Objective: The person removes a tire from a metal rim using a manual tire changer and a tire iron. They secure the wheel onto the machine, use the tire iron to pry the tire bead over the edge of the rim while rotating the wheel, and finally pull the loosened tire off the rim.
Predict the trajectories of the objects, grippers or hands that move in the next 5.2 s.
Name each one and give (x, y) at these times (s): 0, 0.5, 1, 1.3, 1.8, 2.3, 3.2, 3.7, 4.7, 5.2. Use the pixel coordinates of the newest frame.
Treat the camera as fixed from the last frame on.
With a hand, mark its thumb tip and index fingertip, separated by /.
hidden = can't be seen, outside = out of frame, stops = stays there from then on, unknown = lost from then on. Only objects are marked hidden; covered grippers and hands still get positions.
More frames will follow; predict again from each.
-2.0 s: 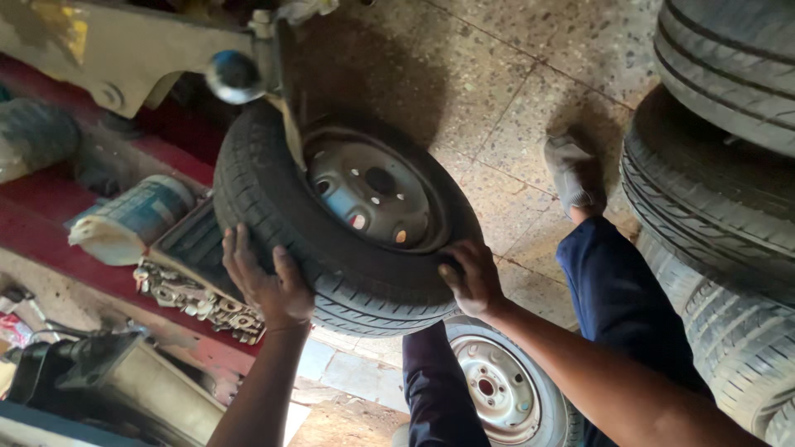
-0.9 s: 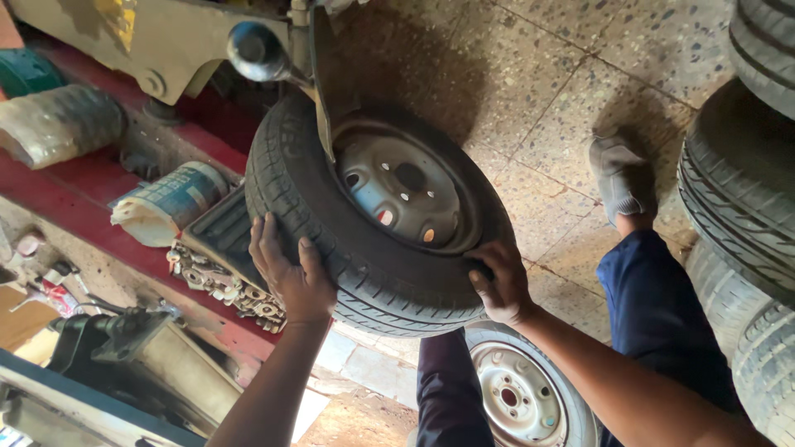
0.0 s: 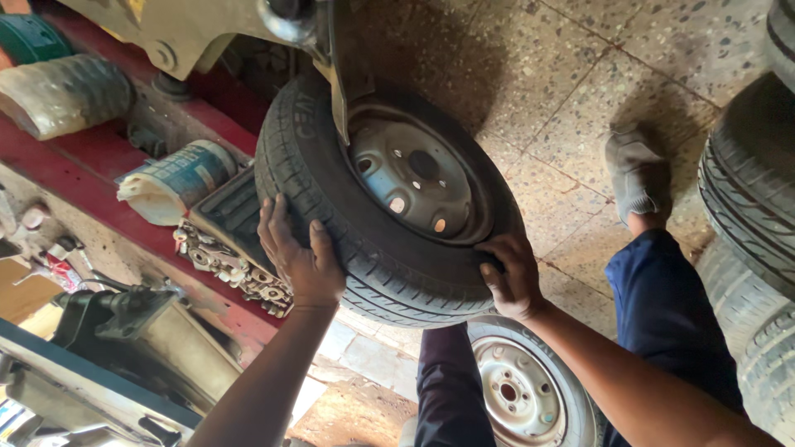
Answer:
black tire on steel rim: (391, 205) (392, 204) (390, 204) (389, 205) (391, 204) (391, 204) (389, 203) (377, 200) (363, 199) (366, 195)
right hand: (481, 266)/(482, 246) (479, 267)/(481, 246) (481, 266)/(481, 246) (480, 267)/(480, 247) (481, 265)/(482, 248) (482, 265)/(483, 248) (482, 263)/(486, 238) (475, 238)/(474, 224) (298, 100)/(304, 88) (315, 96)/(321, 86)

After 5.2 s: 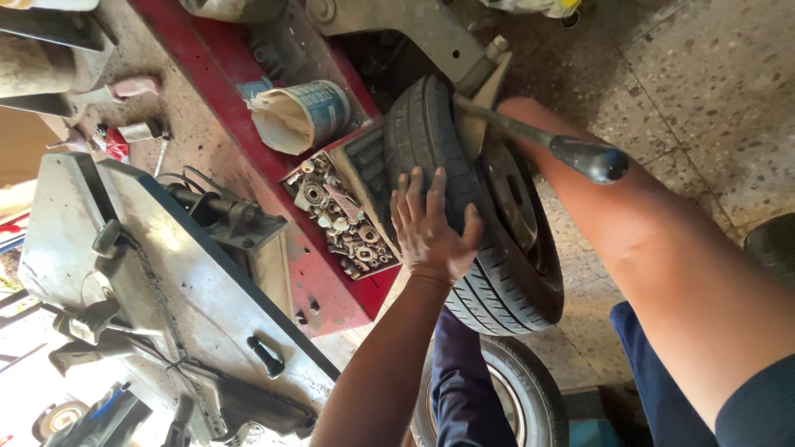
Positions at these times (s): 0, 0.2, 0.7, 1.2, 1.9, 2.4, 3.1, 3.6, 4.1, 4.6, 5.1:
black tire on steel rim: (476, 209) (475, 209) (477, 207) (480, 204) (477, 252) (469, 246) (482, 311) (452, 253) stops
black rubber valve stem: hidden hidden hidden hidden hidden hidden hidden outside outside outside (202, 401)
left hand: (469, 209)/(436, 168) (470, 209)/(435, 169) (472, 207)/(439, 168) (474, 204)/(441, 165) (487, 241)/(452, 202) (489, 240)/(453, 204) (496, 226)/(470, 202) outside outside outside (141, 424)/(218, 427)
right hand: (456, 101)/(461, 95) (464, 105)/(468, 98) (469, 119)/(472, 111) (497, 115)/(502, 107) unknown

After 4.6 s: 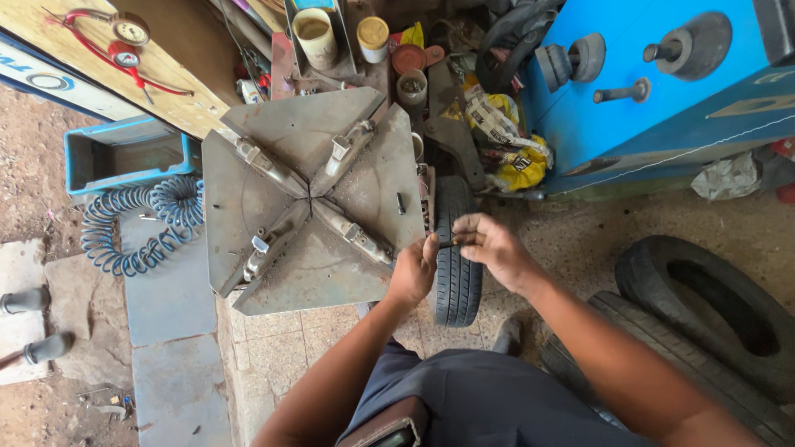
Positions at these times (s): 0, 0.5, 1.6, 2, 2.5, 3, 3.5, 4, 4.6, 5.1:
black rubber valve stem: (447, 243) (431, 234) (344, 95) (320, 24) (341, 12) (362, 1) (434, 140) (450, 306) (369, 293) (147, 288)
left hand: (434, 235)/(434, 257) (416, 227)/(418, 251) (333, 93)/(338, 121) (355, 128)/(356, 140) (361, 120)/(363, 134) (368, 111)/(368, 122) (368, 122)/(361, 116) (440, 313)/(440, 305) (313, 349)/(312, 336) (159, 338)/(165, 341)
right hand: (460, 247)/(456, 237) (450, 226)/(450, 221) (351, 92)/(351, 87) (319, 21)/(321, 19) (336, 37)/(339, 32) (371, 3)/(371, 2) (446, 143)/(448, 138) (467, 307)/(464, 304) (381, 308)/(377, 291) (138, 299)/(162, 283)

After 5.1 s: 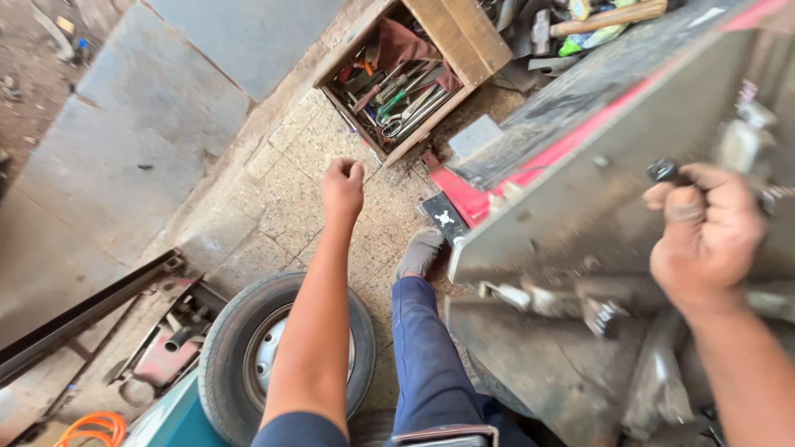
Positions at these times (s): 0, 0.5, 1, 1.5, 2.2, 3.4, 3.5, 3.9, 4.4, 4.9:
black rubber valve stem: (665, 173) hidden hidden hidden hidden outside outside (603, 419) (592, 339) (561, 317)
long metal rod tool: (420, 114) (420, 114) (420, 114) (416, 114) (392, 125) (581, 427) (579, 422) (519, 370) (472, 340) (489, 345)
left hand: (360, 165)/(356, 170) (370, 144)/(371, 141) (383, 122)/(381, 126) (387, 117)/(382, 121) (361, 140)/(354, 143) outside outside (610, 417)/(607, 410) (594, 339)/(601, 333) (565, 321)/(562, 311)
right hand: (678, 192)/(683, 179) (563, 97)/(579, 94) (534, 104)/(547, 102) (530, 100)/(540, 94) (541, 113)/(547, 103) outside outside (595, 442)/(581, 436) (538, 391)/(524, 384) (557, 397)/(542, 392)

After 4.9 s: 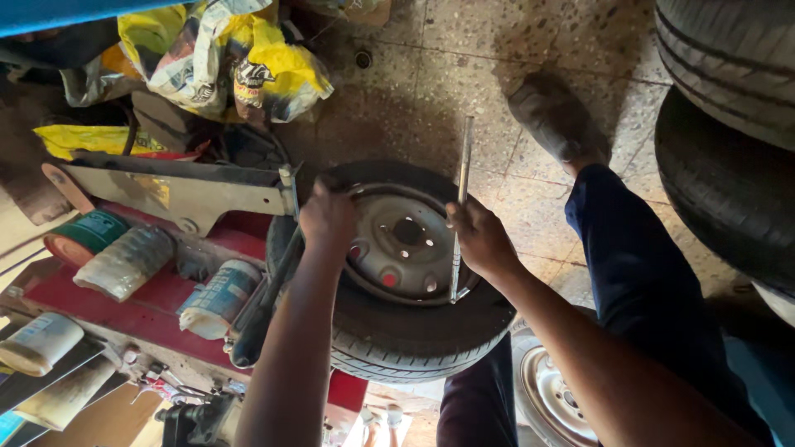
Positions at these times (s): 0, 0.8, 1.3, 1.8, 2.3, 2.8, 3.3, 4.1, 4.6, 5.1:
black tire on steel rim: (395, 264) (395, 264) (395, 264) (390, 265) (388, 273) (382, 279) (378, 287) (366, 290) stops
long metal rod tool: (461, 211) (464, 206) (464, 201) (445, 208) (411, 216) (433, 225) (413, 247) (388, 283) (404, 285) (440, 264)
left hand: (344, 207)/(338, 207) (360, 207)/(349, 214) (371, 210)/(345, 206) (365, 294)/(370, 278) (374, 328)/(372, 309) (365, 323)/(364, 305) (367, 325)/(363, 307) (362, 330)/(353, 312) stops
right hand: (451, 206)/(454, 222) (451, 201)/(452, 219) (451, 197)/(452, 218) (435, 212)/(441, 231) (401, 227)/(416, 239) (417, 231)/(436, 239) (398, 263)/(416, 269) (387, 314)/(380, 293) (399, 310)/(406, 302) (413, 266)/(427, 270)

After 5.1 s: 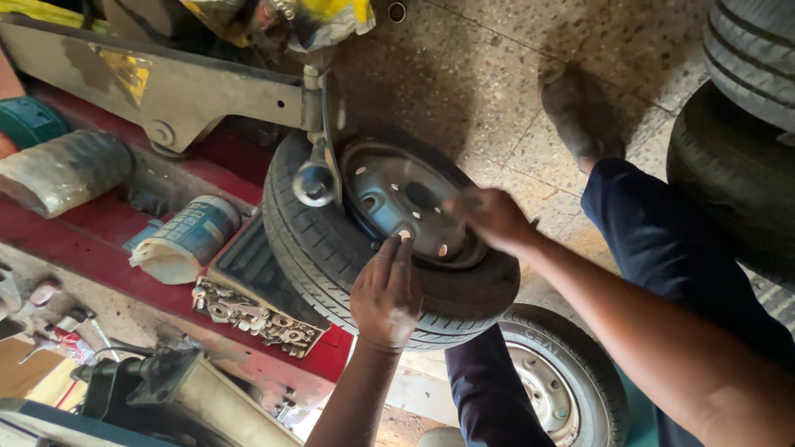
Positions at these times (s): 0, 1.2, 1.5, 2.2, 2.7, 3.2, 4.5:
black tire on steel rim: (393, 233) (416, 245) (427, 256) (418, 244) (414, 258) (419, 241) (418, 246)
bead breaker arm with blade and handle: (318, 122) (318, 122) (318, 122) (315, 105) (306, 81) (316, 84) (304, 153)
long metal rod tool: (478, 209) (467, 200) (461, 192) (541, 75) (157, 124) (295, 108) (494, 126)
left hand: (406, 258)/(404, 233) (480, 297)/(476, 275) (528, 335)/(527, 308) (505, 319)/(504, 293) (494, 309)/(491, 284) (493, 302)/(492, 277) (363, 188)/(344, 191)
right hand: (447, 209)/(456, 218) (449, 210)/(456, 216) (444, 205)/(450, 206) (468, 129)/(462, 90) (217, 171)/(203, 122) (303, 165)/(290, 129) (480, 132)/(490, 159)

